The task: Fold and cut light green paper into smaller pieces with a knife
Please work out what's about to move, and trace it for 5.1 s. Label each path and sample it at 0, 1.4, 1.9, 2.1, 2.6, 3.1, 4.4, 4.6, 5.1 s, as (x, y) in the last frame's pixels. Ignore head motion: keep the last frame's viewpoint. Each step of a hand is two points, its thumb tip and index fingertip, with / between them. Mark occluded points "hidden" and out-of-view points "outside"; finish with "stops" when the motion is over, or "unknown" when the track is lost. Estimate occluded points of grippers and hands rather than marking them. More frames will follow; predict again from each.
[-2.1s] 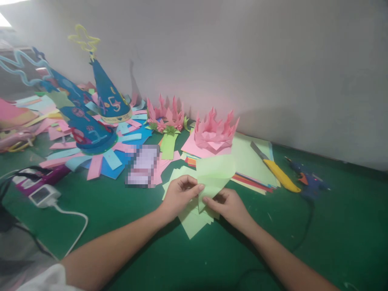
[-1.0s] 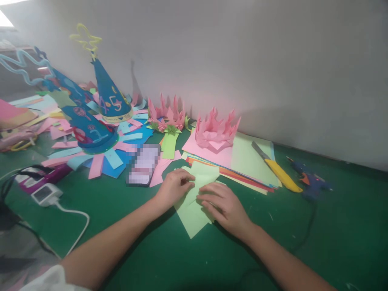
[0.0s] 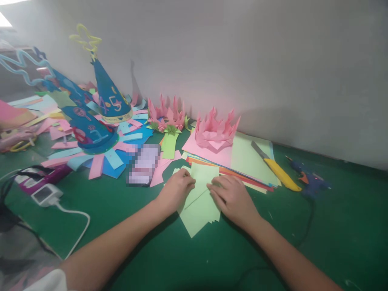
light green paper sheet: (200, 181) (201, 180) (202, 179) (203, 178) (214, 188) (203, 192) (205, 185) stops
left hand: (192, 184)/(195, 189) (192, 184)/(197, 184) (193, 184)/(196, 184) (193, 183)/(195, 184) (190, 181)/(198, 183) (188, 186)/(192, 193) (203, 186)/(203, 181) (202, 186)/(203, 181) (201, 185)/(203, 185)
right hand: (212, 190)/(208, 189) (227, 182)/(223, 182) (224, 184)/(218, 182) (227, 179)/(222, 177) (225, 186)/(225, 175) (222, 197)/(210, 199) (210, 184)/(221, 192) (210, 184)/(220, 191) (211, 186)/(213, 181)

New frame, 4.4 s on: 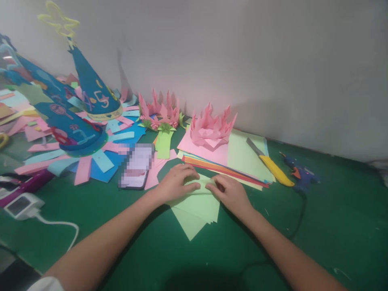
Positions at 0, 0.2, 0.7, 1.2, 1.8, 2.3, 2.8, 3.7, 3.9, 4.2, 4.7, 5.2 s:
left hand: (200, 186)/(199, 181) (198, 186)/(199, 181) (198, 185)/(200, 185) (199, 183)/(202, 185) (198, 187)/(203, 186) (198, 188)/(203, 187) (199, 188)/(204, 188) (199, 188)/(204, 188) (199, 188)/(203, 188) (197, 185)/(197, 191) (190, 181)/(193, 191) (195, 180)/(198, 187)
right hand: (207, 183)/(218, 191) (207, 184)/(217, 191) (208, 185)/(210, 180) (209, 185)/(207, 188) (211, 186)/(207, 188) (213, 188)/(208, 189) (217, 187)/(209, 190) (216, 195)/(205, 197) (211, 197)/(200, 196) (201, 197)/(192, 197) (197, 196)/(187, 198) (204, 196)/(193, 192)

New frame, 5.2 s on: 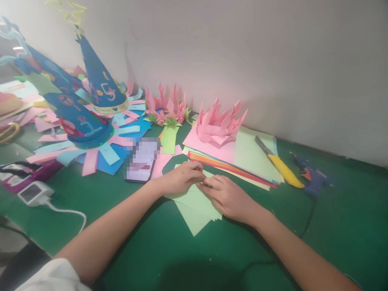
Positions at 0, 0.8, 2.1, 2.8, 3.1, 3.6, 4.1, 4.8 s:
light green paper sheet: (205, 175) (206, 176) (210, 184) (207, 183) stops
yellow-handled knife: (278, 162) (278, 162) (279, 161) (260, 168) (240, 190) (238, 188) (235, 190) (234, 194)
left hand: (201, 177)/(203, 184) (201, 179)/(205, 184) (202, 192)/(210, 182) (195, 189)/(204, 176) (192, 186)/(200, 179) (194, 188)/(198, 185) (196, 182)/(198, 185) (194, 184)/(202, 185)
right hand: (210, 193)/(198, 188) (203, 201)/(190, 194) (268, 171)/(265, 161) (268, 175)/(254, 162) (246, 187)/(228, 183) (235, 189)/(222, 180) (239, 192)/(223, 185) (241, 195)/(222, 188)

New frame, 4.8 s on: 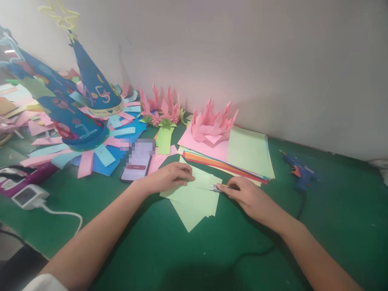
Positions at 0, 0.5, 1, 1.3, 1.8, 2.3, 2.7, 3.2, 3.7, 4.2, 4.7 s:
yellow-handled knife: (226, 190) (226, 192) (228, 195) (226, 195) (225, 196) (224, 198) (220, 197) (217, 197) (215, 198) (213, 199) (212, 198)
left hand: (189, 183)/(196, 183) (189, 183)/(195, 185) (184, 177)/(197, 184) (181, 175)/(196, 183) (183, 177)/(196, 182) (183, 182)/(197, 182) (181, 182)/(197, 183) (179, 179)/(197, 183) (173, 183)/(197, 183) stops
right hand: (234, 192)/(216, 186) (235, 194)/(216, 187) (235, 197)/(219, 192) (233, 198)/(216, 190) (232, 199)/(214, 190) (230, 200)/(213, 191) (225, 199)/(209, 190) (223, 200)/(208, 191) (220, 201)/(206, 191) (219, 199)/(205, 191) (216, 200)/(203, 192)

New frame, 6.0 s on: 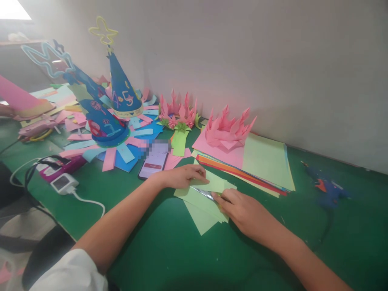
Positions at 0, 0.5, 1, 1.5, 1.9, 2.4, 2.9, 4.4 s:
light green paper sheet: (213, 184) (212, 185) (214, 183) (216, 183) (219, 185) (220, 170) (250, 156) (258, 162)
yellow-handled knife: (220, 201) (240, 187) (253, 181) stops
light green paper strip: hidden hidden hidden hidden (203, 181) (188, 145) (184, 147) (179, 152)
light green paper sheet: hidden hidden hidden hidden hidden (205, 193) (205, 193) (210, 181)
left hand: (191, 179)/(211, 187) (202, 186)/(210, 181) (204, 187)/(208, 182) (208, 180)/(207, 182) (211, 183)/(207, 182) (179, 154)/(185, 153) (188, 156)/(189, 150) (197, 166)/(194, 155)
right hand: (224, 204)/(212, 196) (245, 193)/(232, 184) (229, 190)/(227, 187) (229, 188)/(234, 188) (232, 190)/(233, 192) (233, 191)/(241, 195) (251, 176)/(256, 181) (231, 188)/(239, 174)

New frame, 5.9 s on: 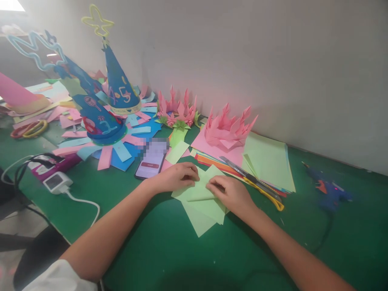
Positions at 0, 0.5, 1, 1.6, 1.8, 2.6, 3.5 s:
right hand: (209, 185)/(211, 191) (209, 182)/(212, 186) (211, 180)/(210, 179) (210, 180)/(205, 179) stops

